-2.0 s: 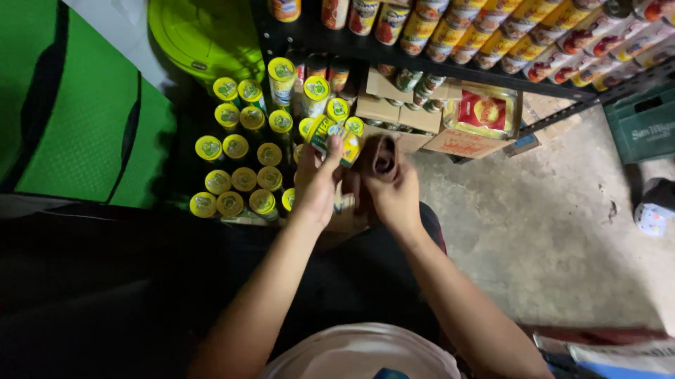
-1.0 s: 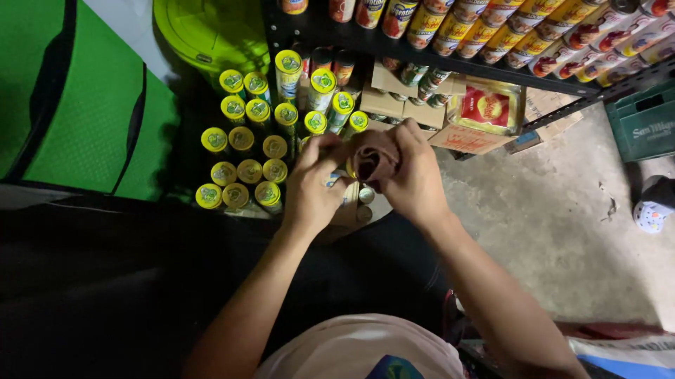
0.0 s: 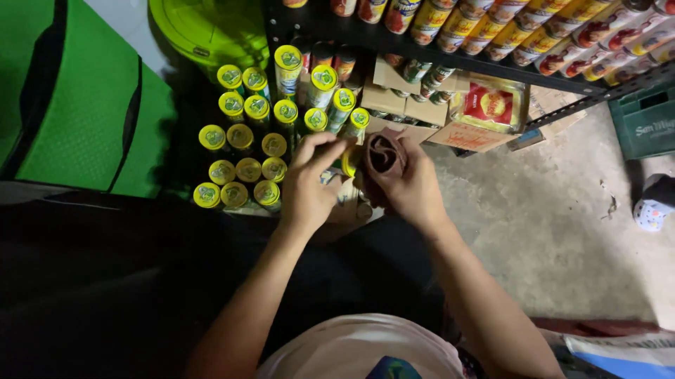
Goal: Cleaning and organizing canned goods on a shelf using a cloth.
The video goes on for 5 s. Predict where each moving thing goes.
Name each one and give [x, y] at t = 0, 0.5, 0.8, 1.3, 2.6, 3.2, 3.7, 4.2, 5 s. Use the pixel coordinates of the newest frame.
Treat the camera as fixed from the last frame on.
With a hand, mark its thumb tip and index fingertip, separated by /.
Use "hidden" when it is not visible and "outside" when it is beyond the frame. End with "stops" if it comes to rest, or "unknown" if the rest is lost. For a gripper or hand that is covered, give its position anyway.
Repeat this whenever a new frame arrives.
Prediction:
brown cloth: [384, 156] [404, 170] [410, 178] [393, 183] outside outside outside outside outside
green and yellow sardine can: [340, 160] [348, 162] [350, 165] [359, 166] outside outside outside outside outside
left hand: [345, 174]/[351, 144] [351, 164]/[338, 142] [331, 160]/[342, 152] [334, 151]/[348, 144] outside outside outside outside outside
right hand: [367, 170]/[383, 158] [377, 181]/[395, 154] [386, 169]/[389, 174] [355, 187]/[367, 177] outside outside outside outside outside

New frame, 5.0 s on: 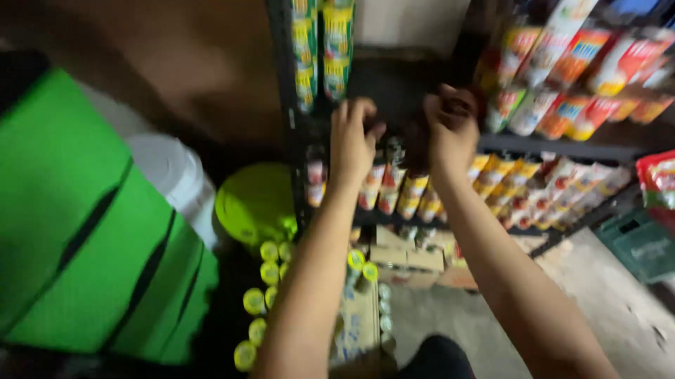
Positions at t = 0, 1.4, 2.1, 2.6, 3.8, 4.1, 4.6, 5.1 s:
brown cloth: [451, 111] [398, 283] [372, 308] [376, 302] [363, 308] [359, 317] [365, 318] [372, 311]
green and yellow sardine can: hidden [378, 284] [372, 295] [364, 313] [357, 297] [350, 299] [342, 301] [350, 297]
left hand: [385, 129]/[374, 115] [376, 313]/[369, 290] [371, 298]/[383, 295] [354, 294]/[366, 299] [339, 287]/[362, 296] [329, 286]/[358, 298] [334, 286]/[341, 291] [351, 297]/[354, 298]
right hand: [426, 99]/[441, 92] [387, 293]/[386, 282] [373, 324]/[370, 297] [375, 314]/[369, 296] [367, 316]/[362, 304] [364, 324]/[354, 307] [356, 326]/[368, 319] [368, 322]/[370, 313]

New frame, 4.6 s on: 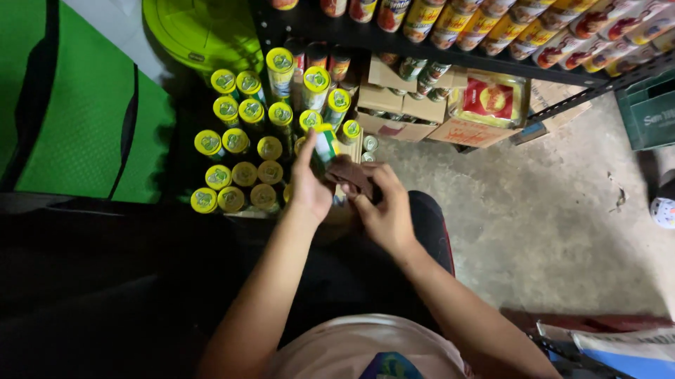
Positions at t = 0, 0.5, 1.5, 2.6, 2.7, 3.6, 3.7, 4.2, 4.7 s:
brown cloth: [351, 177] [362, 169] [377, 159] [362, 155] [358, 165] [368, 193] [380, 185] [388, 191] [387, 191]
green and yellow sardine can: [326, 147] [336, 143] [335, 139] [335, 158] [338, 160] [339, 154] [345, 151] [355, 157] [346, 162]
left hand: [315, 130]/[326, 134] [337, 145]/[342, 144] [344, 137]/[337, 131] [361, 161]/[354, 132] [355, 162]/[351, 130] [352, 165]/[342, 130] [359, 164]/[343, 126] [347, 156]/[352, 140] [327, 161]/[345, 153]
right hand: [339, 185]/[355, 178] [354, 181]/[358, 171] [362, 169]/[371, 157] [352, 173]/[364, 169] [351, 179]/[363, 175] [360, 186]/[363, 172] [386, 168]/[383, 163] [388, 169]/[395, 156] [362, 173]/[371, 153]

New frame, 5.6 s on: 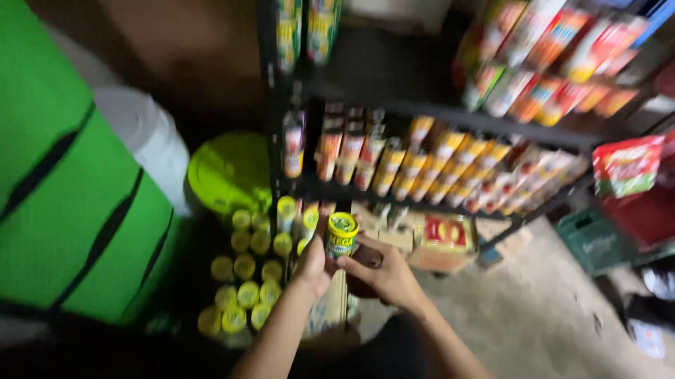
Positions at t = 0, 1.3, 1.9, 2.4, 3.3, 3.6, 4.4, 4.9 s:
brown cloth: [366, 258] [368, 217] [368, 215] [406, 144] [350, 8] [354, 17] [336, 50] [389, 200]
green and yellow sardine can: [341, 236] [339, 190] [338, 190] [399, 90] outside outside outside hidden
left hand: [324, 211]/[356, 215] [319, 165]/[347, 167] [317, 159]/[352, 168] [338, 112]/[336, 95] [341, 153]/[341, 100] [342, 154]/[341, 99] [339, 150]/[339, 97] [330, 144]/[335, 93]
right hand: [343, 266]/[349, 243] [342, 213]/[337, 196] [341, 211]/[338, 194] [378, 121]/[391, 110] outside outside [307, 45]/[329, 42] [424, 164]/[396, 168]

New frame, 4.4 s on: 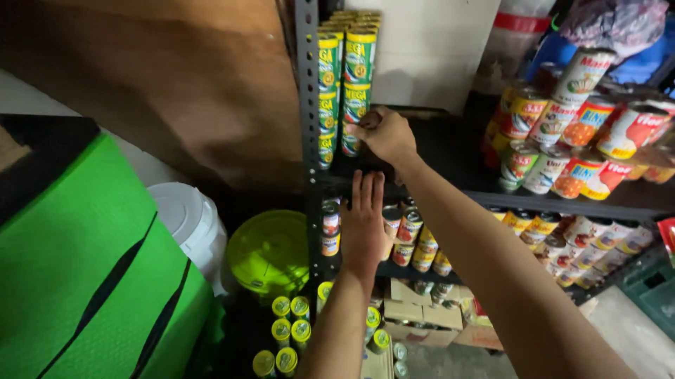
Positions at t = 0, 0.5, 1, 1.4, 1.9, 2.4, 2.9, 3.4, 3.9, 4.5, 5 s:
brown cloth: [374, 132] [442, 276] outside outside [434, 352] [412, 344] [391, 347] [388, 367] [385, 364] [409, 326] [408, 330]
green and yellow sardine can: [371, 319] [371, 319] [388, 332] [401, 342] [420, 356] [397, 358] [393, 343] [390, 329] [386, 325] [396, 338] [392, 343]
left hand: [382, 222]/[380, 174] [372, 216]/[376, 170] [385, 310]/[386, 308] [373, 308]/[368, 309] [413, 358]/[397, 332] [381, 332]/[378, 348] [367, 334]/[387, 345] [369, 329]/[373, 339] [365, 324]/[369, 338] [378, 306]/[381, 329] [363, 319]/[378, 333]
right hand: [348, 130]/[366, 125] [476, 238]/[446, 242] [446, 348]/[427, 356] [475, 371]/[455, 374] [446, 338]/[424, 342] [401, 354]/[409, 331] [387, 359]/[395, 324] outside/[390, 347] outside/[385, 346] [406, 345]/[409, 317] [401, 339]/[402, 321]

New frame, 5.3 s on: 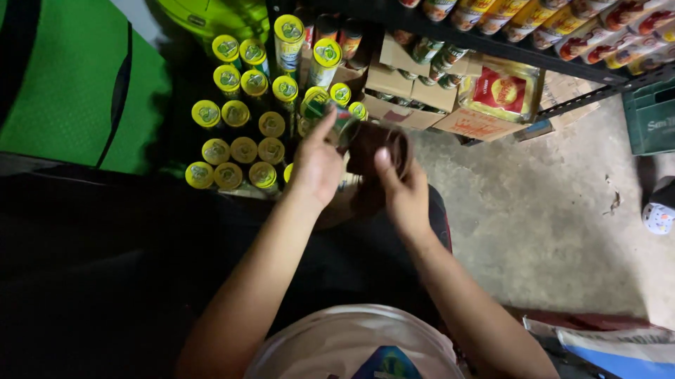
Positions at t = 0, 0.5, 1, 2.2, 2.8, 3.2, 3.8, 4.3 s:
brown cloth: [376, 153] [378, 144] [353, 147] [374, 137] [373, 155] [401, 163] [387, 162] [439, 51]
green and yellow sardine can: [331, 120] [334, 117] [325, 113] [338, 133] [341, 136] [343, 135] [343, 146] outside
left hand: [331, 102]/[345, 101] [338, 117]/[333, 119] [332, 117]/[338, 119] [348, 150]/[351, 110] [341, 150]/[342, 112] [361, 152]/[329, 113] [335, 151]/[332, 128] [407, 24]/outside
right hand: [376, 157]/[380, 148] [357, 154]/[365, 141] [352, 171]/[359, 145] [371, 170]/[376, 139] [365, 175]/[373, 178] [391, 147]/[391, 137] [351, 166]/[364, 157] [379, 48]/[422, 4]

